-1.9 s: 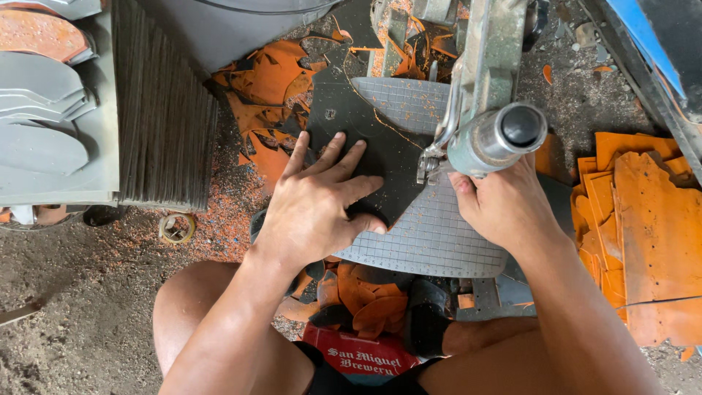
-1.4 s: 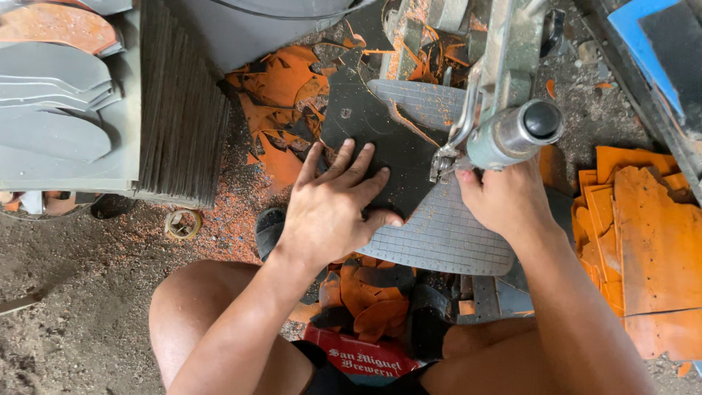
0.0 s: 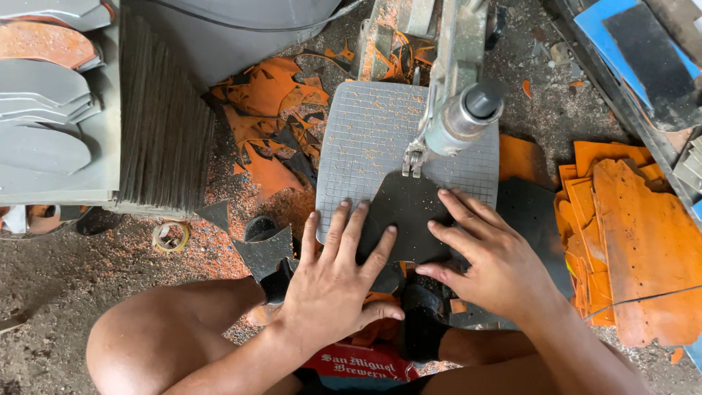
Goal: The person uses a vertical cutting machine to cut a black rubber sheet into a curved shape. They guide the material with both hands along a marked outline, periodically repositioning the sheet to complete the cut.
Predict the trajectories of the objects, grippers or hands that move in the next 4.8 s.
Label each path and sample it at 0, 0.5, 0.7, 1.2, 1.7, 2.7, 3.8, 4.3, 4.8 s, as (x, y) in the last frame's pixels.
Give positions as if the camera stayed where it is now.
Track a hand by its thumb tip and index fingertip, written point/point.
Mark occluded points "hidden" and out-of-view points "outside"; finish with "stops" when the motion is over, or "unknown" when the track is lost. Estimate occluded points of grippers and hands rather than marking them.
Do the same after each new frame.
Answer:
small black rubber piece: (406, 219) (408, 218) (407, 218) (407, 224) (407, 219) (408, 217) (408, 216) (408, 210) (409, 198)
left hand: (402, 316)/(390, 230) (406, 302)/(394, 224) (406, 294)/(394, 219) (405, 290)/(393, 225) (404, 287)/(393, 222) (402, 286)/(393, 221) (402, 282)/(393, 216) (402, 271)/(392, 205) (407, 254)/(391, 191)
right hand: (425, 273)/(435, 229) (426, 272)/(436, 228) (425, 272)/(435, 228) (427, 277)/(435, 232) (424, 275)/(434, 232) (424, 273)/(434, 233) (423, 268)/(431, 228) (426, 259)/(434, 219) (432, 242)/(437, 205)

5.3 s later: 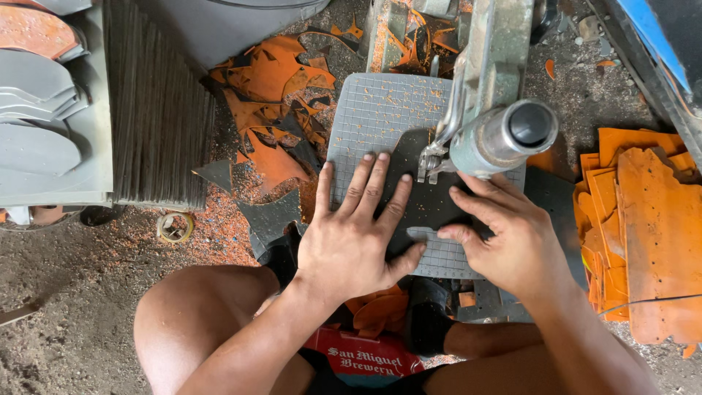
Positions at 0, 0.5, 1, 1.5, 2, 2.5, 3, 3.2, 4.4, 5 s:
small black rubber piece: (422, 192) (420, 188) (412, 188) (410, 183) (408, 178) (408, 171) (407, 157) (407, 158) (402, 160) (401, 160)
left hand: (421, 248)/(402, 177) (433, 246)/(402, 171) (391, 265)/(366, 185) (394, 257)/(367, 188) (399, 244)/(371, 178) (401, 229)/(373, 167) (400, 221)/(376, 155) (405, 228)/(375, 161) (354, 234)/(360, 204) (374, 239)/(362, 205)
right hand: (446, 231)/(454, 195) (462, 209)/(468, 180) (456, 198)/(464, 166) (460, 192)/(463, 171) (461, 179)/(463, 167) (458, 162)/(472, 144) (484, 109)/(495, 90) (486, 143)/(499, 121) (444, 211)/(455, 192) (450, 196)/(454, 182)

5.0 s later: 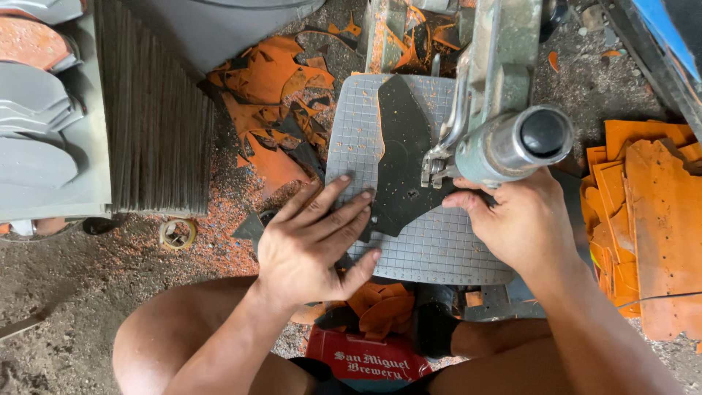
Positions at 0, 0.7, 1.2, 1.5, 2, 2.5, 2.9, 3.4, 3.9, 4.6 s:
small black rubber piece: (404, 162) (400, 159) (398, 155) (392, 151) (389, 147) (385, 145) (382, 140) (375, 176) (400, 206) (409, 202)
left hand: (377, 245)/(365, 210) (394, 243)/(372, 212) (397, 233)/(377, 208) (410, 240)/(382, 208) (429, 243)/(385, 202) (450, 247)/(388, 199) (467, 249)/(394, 189) (434, 314)/(410, 277) (377, 261)/(372, 221) (386, 250)/(386, 224)
right hand: (455, 198)/(458, 183) (462, 177)/(464, 168) (468, 161)/(480, 142) (476, 153)/(486, 137) (476, 147)/(489, 132) (472, 137)/(482, 126) (471, 139)/(475, 125) (426, 257)/(428, 224) (442, 261)/(445, 216) (452, 221)/(452, 201)

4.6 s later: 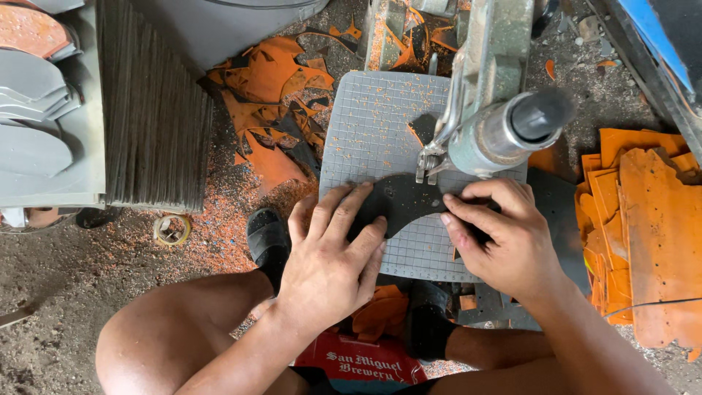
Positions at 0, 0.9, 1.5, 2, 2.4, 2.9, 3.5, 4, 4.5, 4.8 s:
small black rubber piece: (404, 200) (403, 190) (399, 181) (397, 170) (392, 145) (398, 232) (447, 208) (461, 203) stops
left hand: (380, 247)/(381, 221) (381, 236)/(379, 218) (384, 222)/(379, 215) (387, 210)/(379, 206) (388, 189)/(373, 155) (385, 271)/(366, 224) (423, 294)/(435, 252) (421, 281)/(440, 243) stops
right hand: (447, 220)/(447, 200) (448, 207)/(449, 186) (451, 191)/(452, 173) (459, 177)/(458, 167) (478, 109)/(481, 103) (443, 244)/(446, 214) (454, 243)/(450, 203) (447, 223)/(459, 191) (452, 217)/(462, 186) (452, 218)/(463, 187)

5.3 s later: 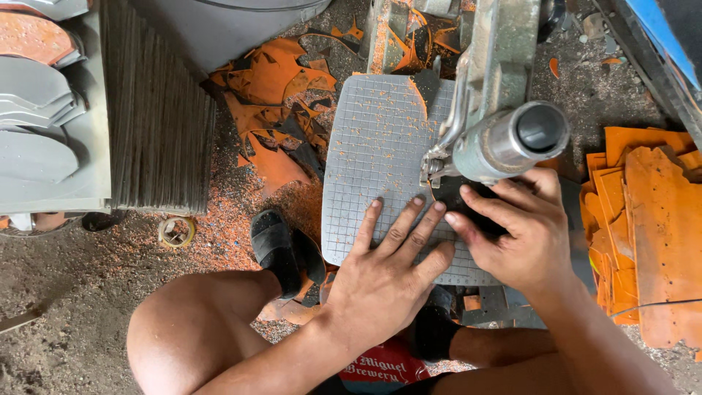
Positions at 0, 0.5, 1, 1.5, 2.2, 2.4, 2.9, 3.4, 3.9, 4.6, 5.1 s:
small black rubber piece: (463, 203) (466, 195) (413, 314) hidden hidden hidden hidden hidden hidden hidden hidden
large black rubber sheet with four holes: (556, 213) (556, 213) (556, 213) (556, 213) (536, 220) (589, 229) (513, 286) (331, 319) (362, 291) (334, 247) (311, 186)
left hand: (424, 280)/(445, 245) (429, 286)/(440, 245) (339, 248)/(331, 246) (401, 342)/(392, 335) (486, 236)/(468, 236) (502, 244)/(494, 238) (334, 345)/(343, 310) (225, 351)/(258, 308) (317, 344)/(320, 322) (247, 276)/(236, 253) (396, 258)/(369, 155)
right hand: (452, 218)/(465, 189) (445, 208)/(461, 183) (441, 328)/(446, 281) (560, 292)/(567, 271) (473, 266)/(476, 258) (516, 263)/(521, 248) (611, 297)/(629, 275) (466, 265)/(451, 248) (489, 249)/(470, 234) (454, 254)/(457, 229) (429, 256)/(437, 232)

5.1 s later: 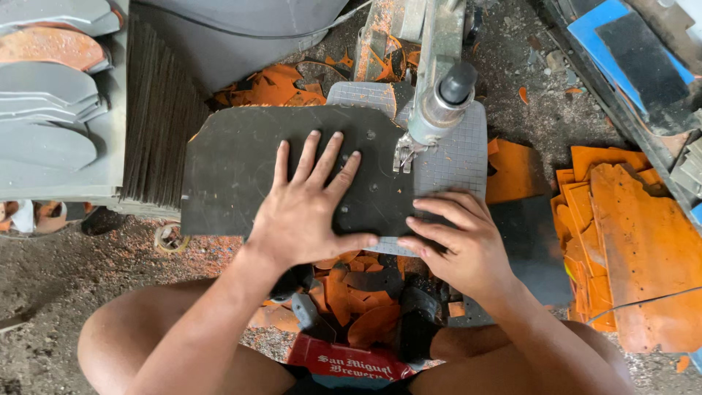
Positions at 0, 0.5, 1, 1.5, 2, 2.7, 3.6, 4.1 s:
large black rubber sheet with four holes: (302, 170) (302, 146) (302, 137) (302, 127) (306, 118) (308, 109) (311, 102) (307, 108)
left hand: (376, 244)/(354, 152) (355, 229)/(360, 146) (355, 227)/(364, 141) (355, 222)/(366, 135) (358, 216)/(365, 129) (357, 204)/(367, 118) (361, 195)/(369, 110) (366, 193)/(363, 108)
right hand: (407, 244)/(413, 222) (391, 239)/(432, 215) (390, 237)/(437, 220) (388, 231)/(438, 219) (390, 224)/(438, 217) (392, 210)/(437, 209) (392, 204)/(439, 205) (397, 200)/(444, 200)

